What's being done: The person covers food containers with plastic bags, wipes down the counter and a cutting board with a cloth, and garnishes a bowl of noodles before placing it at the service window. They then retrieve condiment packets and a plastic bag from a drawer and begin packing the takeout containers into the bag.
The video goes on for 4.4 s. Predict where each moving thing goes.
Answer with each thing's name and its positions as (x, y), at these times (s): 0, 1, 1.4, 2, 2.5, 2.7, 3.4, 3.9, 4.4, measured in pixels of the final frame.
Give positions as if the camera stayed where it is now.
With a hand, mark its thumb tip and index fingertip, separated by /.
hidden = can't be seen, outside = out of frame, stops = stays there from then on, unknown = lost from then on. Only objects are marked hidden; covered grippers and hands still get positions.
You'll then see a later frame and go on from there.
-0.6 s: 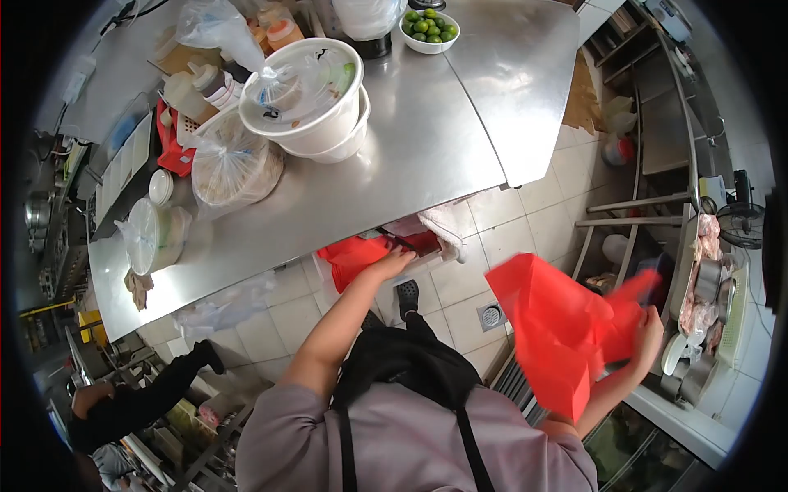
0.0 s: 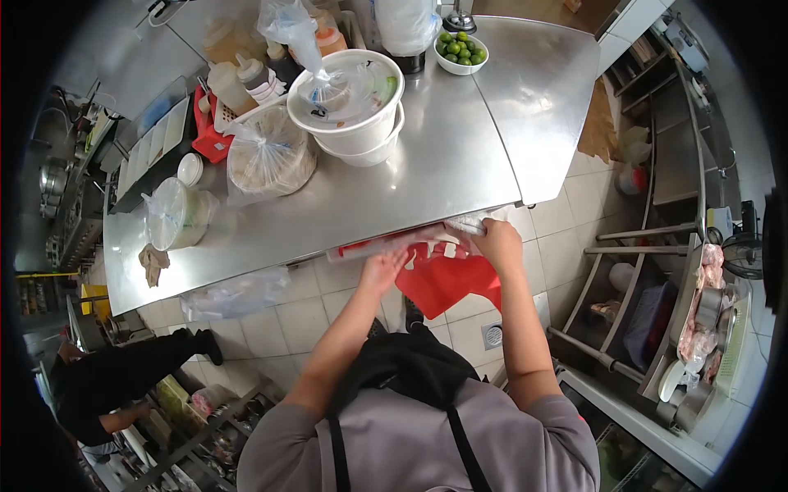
red plastic bag: (448, 280) (425, 316) (346, 354) (310, 375) (245, 384) (260, 380) (243, 395) (185, 402) (156, 395)
storage drawer: (400, 244) (282, 304) (282, 304) (282, 304) (282, 304) (282, 304) (282, 304) hidden hidden
white cloth: (468, 228) hidden hidden outside outside outside outside hidden hidden
left hand: (386, 251)/(396, 241) (384, 296)/(397, 302) (264, 349)/(273, 346) (260, 383)/(252, 371) (175, 410)/(178, 407) (205, 407)/(203, 385) (166, 400)/(160, 382) (126, 412)/(121, 389) (111, 408)/(104, 387)
right hand: (475, 236)/(482, 233) (515, 298)/(515, 289) (454, 283)/(452, 277) (357, 350)/(357, 348) (314, 366)/(313, 364) (311, 367)/(316, 365) (279, 395)/(280, 378) (206, 232)/(215, 225) (148, 218)/(156, 217)

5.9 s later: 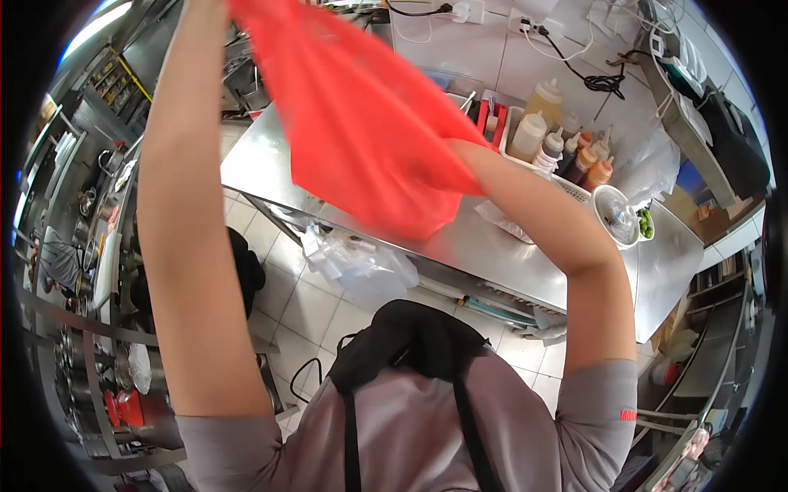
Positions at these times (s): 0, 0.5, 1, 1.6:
red plastic bag: (363, 129) (374, 140) (381, 160) (323, 156)
bagged container of brown noodles: (507, 219) (507, 219) (532, 208) (549, 92)
left hand: outside (195, 65)/(205, 57) (187, 161)/(206, 116) (224, 190)/(227, 129)
right hand: (379, 158)/(376, 156) (531, 100)/(518, 98) (552, 178)/(548, 191) (652, 32)/(637, 50)

